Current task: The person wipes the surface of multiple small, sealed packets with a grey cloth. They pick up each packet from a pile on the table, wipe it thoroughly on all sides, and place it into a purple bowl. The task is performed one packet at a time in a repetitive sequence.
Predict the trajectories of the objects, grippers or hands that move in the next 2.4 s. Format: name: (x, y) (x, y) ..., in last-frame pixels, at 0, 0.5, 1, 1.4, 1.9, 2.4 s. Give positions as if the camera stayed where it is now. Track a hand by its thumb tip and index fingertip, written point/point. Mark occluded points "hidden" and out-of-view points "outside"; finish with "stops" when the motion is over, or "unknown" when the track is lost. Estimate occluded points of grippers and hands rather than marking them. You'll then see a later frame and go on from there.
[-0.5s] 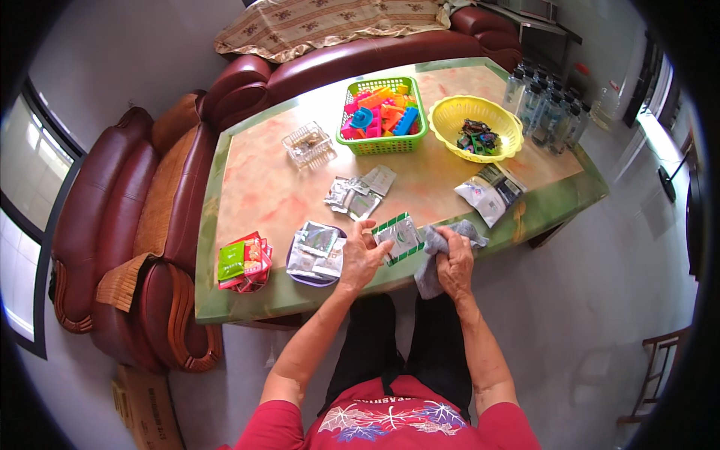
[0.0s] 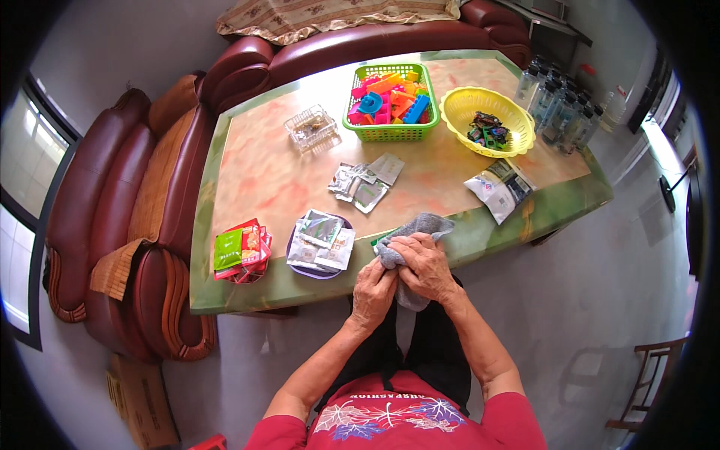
green and silver packet: (382, 244) (388, 243) (404, 247) (400, 261) (407, 255) (415, 250)
grey cloth: (414, 247) (422, 244) (439, 247) (418, 239) (414, 239) (456, 228)
left hand: (397, 275)/(397, 263) (398, 273)/(399, 263) (413, 282)/(414, 258) (420, 293)/(415, 270) (413, 288)/(414, 279) (415, 281)/(415, 271)
right hand: (401, 262)/(393, 244) (414, 260)/(402, 247) (435, 241)/(429, 228) (418, 248)/(400, 240) (411, 259)/(395, 257) (446, 234)/(436, 218)

